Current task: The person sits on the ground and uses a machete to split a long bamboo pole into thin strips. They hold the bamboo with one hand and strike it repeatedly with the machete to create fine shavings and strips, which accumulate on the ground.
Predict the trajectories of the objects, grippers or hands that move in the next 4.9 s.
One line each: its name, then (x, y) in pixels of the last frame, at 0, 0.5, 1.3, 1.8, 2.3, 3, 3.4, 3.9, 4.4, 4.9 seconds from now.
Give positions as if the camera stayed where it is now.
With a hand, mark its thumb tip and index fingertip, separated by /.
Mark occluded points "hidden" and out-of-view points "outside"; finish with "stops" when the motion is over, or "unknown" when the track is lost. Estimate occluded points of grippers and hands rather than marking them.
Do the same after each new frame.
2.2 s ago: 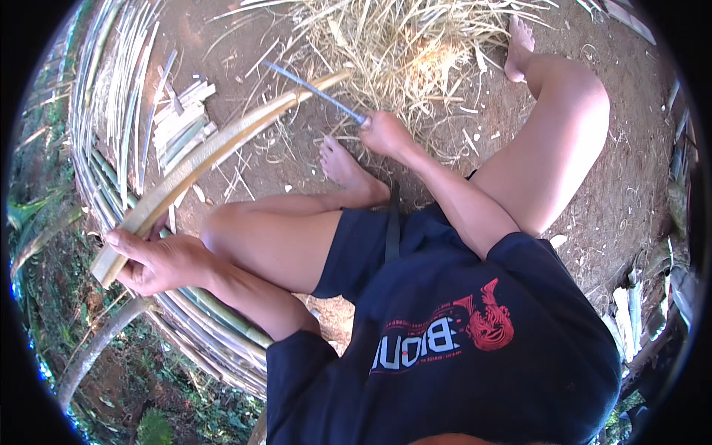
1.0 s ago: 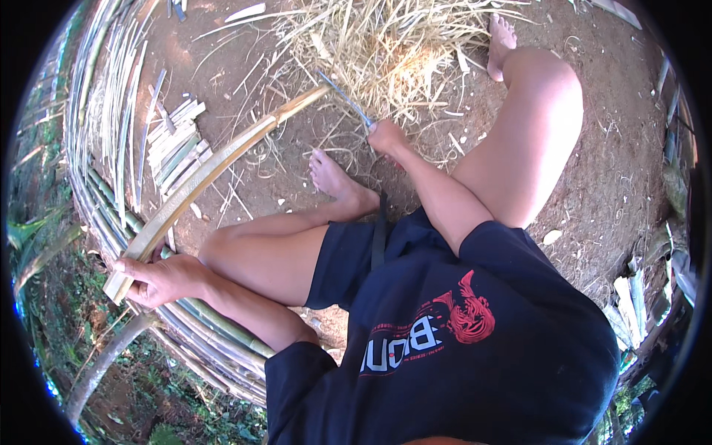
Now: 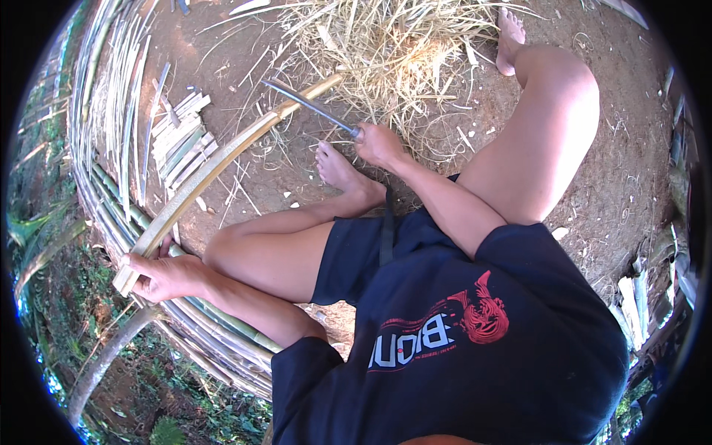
machete with red-orange handle: (325, 115) (365, 101) (317, 93) (393, 40) (405, 38) (339, 37) (221, 37) (301, 97) (305, 101) (337, 100)
tapered bamboo strip with brown back: (217, 162) (213, 166) (175, 207) (211, 94) (230, 74) (187, 56) (161, 63) (172, 138) (194, 140) (203, 140)
left hand: (126, 250)/(134, 251) (126, 254)/(129, 249) (125, 273)/(113, 256) unknown
right hand: (361, 138)/(363, 133) (389, 130)/(391, 131) (343, 136)/(351, 138) (389, 102)/(409, 102) (404, 106)/(421, 109) (397, 88)/(370, 101) (313, 105)/(317, 133) (344, 143)/(352, 159) (350, 132)/(359, 143) (363, 118)/(371, 136)

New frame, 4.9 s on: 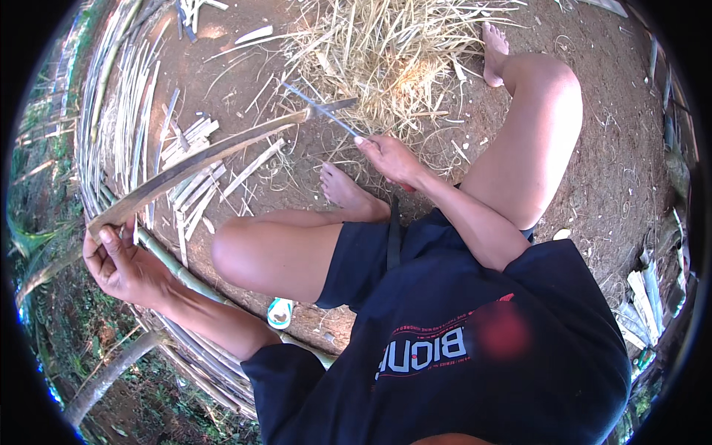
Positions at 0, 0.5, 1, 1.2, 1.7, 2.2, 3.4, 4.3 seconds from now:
machete with red-orange handle: (336, 120) (372, 122) (312, 129) (342, 118) (377, 121) (369, 124) (290, 130) (320, 119)
left hand: (101, 235)/(96, 226) (105, 238)/(104, 232) (114, 250)/(115, 246) (116, 251)/(116, 247) (115, 244)/(114, 240) (102, 222)/(100, 207) (93, 197)/(97, 210) (101, 218)/(106, 227)
right hand: (360, 135)/(369, 152) (376, 129)/(387, 151) (340, 145)/(351, 154) (355, 136)/(367, 157) (384, 127)/(395, 152) (377, 129)/(390, 154) (323, 159)/(338, 161) (350, 137)/(363, 152)

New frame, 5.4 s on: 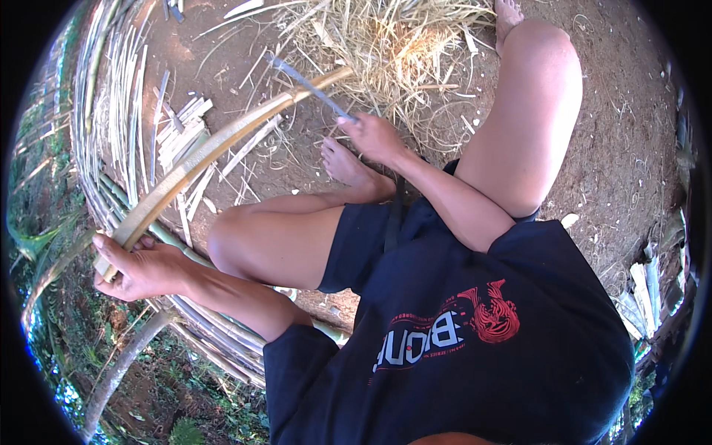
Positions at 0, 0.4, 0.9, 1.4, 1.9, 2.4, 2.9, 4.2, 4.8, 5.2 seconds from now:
machete with red-orange handle: (323, 97) (301, 107) (342, 91) (360, 89) (348, 90) (350, 92) (366, 92) (358, 99) (348, 104) (307, 126)
tapered bamboo strip with brown back: (211, 148) (218, 153) (219, 158) (222, 152) (224, 152) (223, 153) (223, 154) (223, 164) (220, 169) (218, 173)
left hand: (93, 237)/(105, 256) (112, 260)/(118, 267) (113, 264)/(121, 275) (113, 256)/(122, 265) (117, 251)/(126, 261) (117, 248)/(120, 257) (118, 251)/(118, 258) (123, 272)/(127, 274) (115, 271)/(125, 277) (122, 269)/(129, 267)
right hand: (339, 123)/(356, 132) (326, 137)/(343, 138) (348, 121)/(365, 129) (369, 107)/(382, 121) (354, 117)/(368, 127) (365, 113)/(378, 125) (373, 112)/(387, 122) (368, 121)/(383, 130) (365, 125)/(379, 131) (335, 147)/(351, 143)

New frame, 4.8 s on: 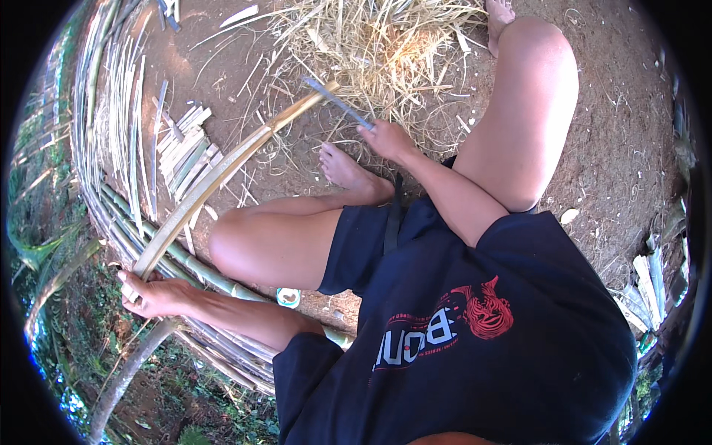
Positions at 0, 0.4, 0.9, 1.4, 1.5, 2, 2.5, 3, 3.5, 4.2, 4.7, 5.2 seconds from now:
machete with red-orange handle: (346, 108) (305, 131) (306, 132) (317, 121) (338, 107) (352, 101) (363, 106) (317, 116) (368, 103) (349, 100) (358, 99) (349, 99)
tapered bamboo strip with brown back: (220, 174) (219, 178) (220, 175) (218, 168) (216, 169) (214, 161) (213, 153) (212, 159) (210, 174) (216, 175) stops
left hand: (118, 273)/(128, 279) (125, 272)/(132, 270) (126, 268)/(130, 264) (120, 263)/(124, 261) (121, 262)/(125, 259) (110, 251)/(116, 248) (102, 236)/(108, 234) (113, 253)/(107, 233) (125, 261)/(119, 243) (128, 263)/(128, 247) stops
right hand: (363, 128)/(377, 134) (333, 151)/(349, 147) (337, 143)/(353, 138) (349, 135)/(363, 129) (352, 135)/(366, 131) (369, 129)/(381, 130) (373, 131)/(386, 138) (346, 140)/(361, 138) (379, 130)/(386, 131) (373, 130)/(377, 128) stops

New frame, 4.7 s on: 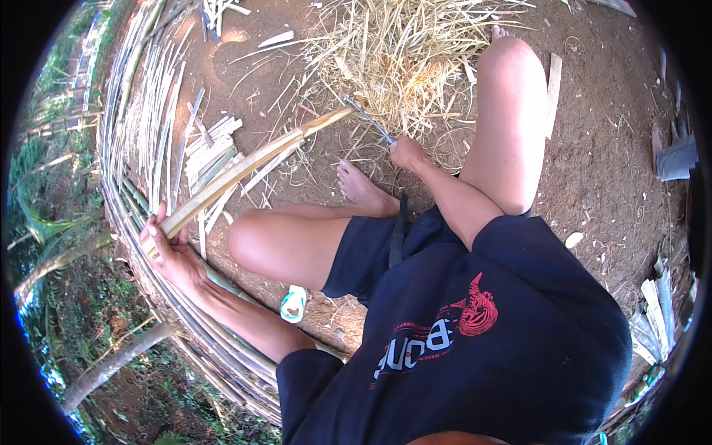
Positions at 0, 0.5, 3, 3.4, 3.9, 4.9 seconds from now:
machete with red-orange handle: (375, 123) (367, 123) (366, 125) (377, 124) (383, 109) (388, 112)
bamboo strip with dark reddish back: (553, 95) (553, 95) (553, 95) (553, 95) (553, 95) (353, 82)
left hand: (150, 229)/(153, 216) (149, 231)/(152, 218) (154, 237)/(156, 223) (153, 237)/(156, 223) (131, 242)/(131, 228) (316, 132)/(315, 111)
right hand: (389, 150)/(390, 152) (386, 152)/(388, 151) (391, 151)/(393, 151) (393, 152)/(395, 152) (391, 141)/(404, 133) (386, 129)/(386, 133)

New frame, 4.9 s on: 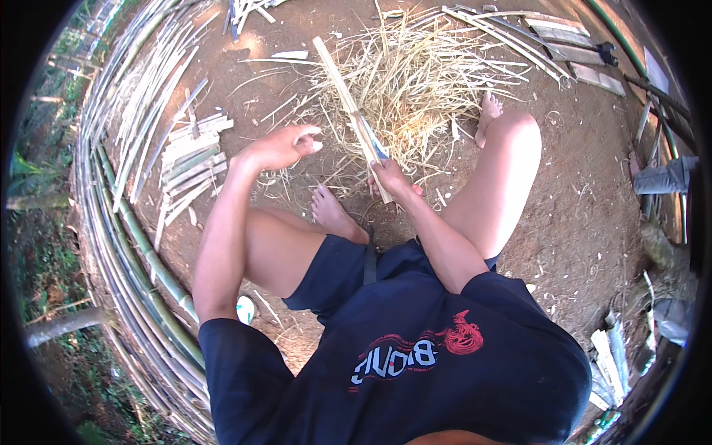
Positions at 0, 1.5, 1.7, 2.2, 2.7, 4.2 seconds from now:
machete with red-orange handle: (377, 148) (375, 146) (377, 146) (377, 144) (382, 165) (319, 118)
bamboo strip with dark reddish back: (353, 113) (231, 75) (215, 81) (237, 92) (263, 81) (280, 98)
left hand: (317, 145)/(319, 128) (170, 73)/(166, 77) (154, 83)/(150, 83) (141, 89)/(140, 83) (169, 54)/(167, 52) (195, 109)/(183, 97)
right hand: (371, 162)/(370, 167) (394, 179)/(402, 173) (397, 186)/(404, 179) (375, 152)/(377, 162) (381, 192)/(383, 198) (337, 169)/(345, 169)

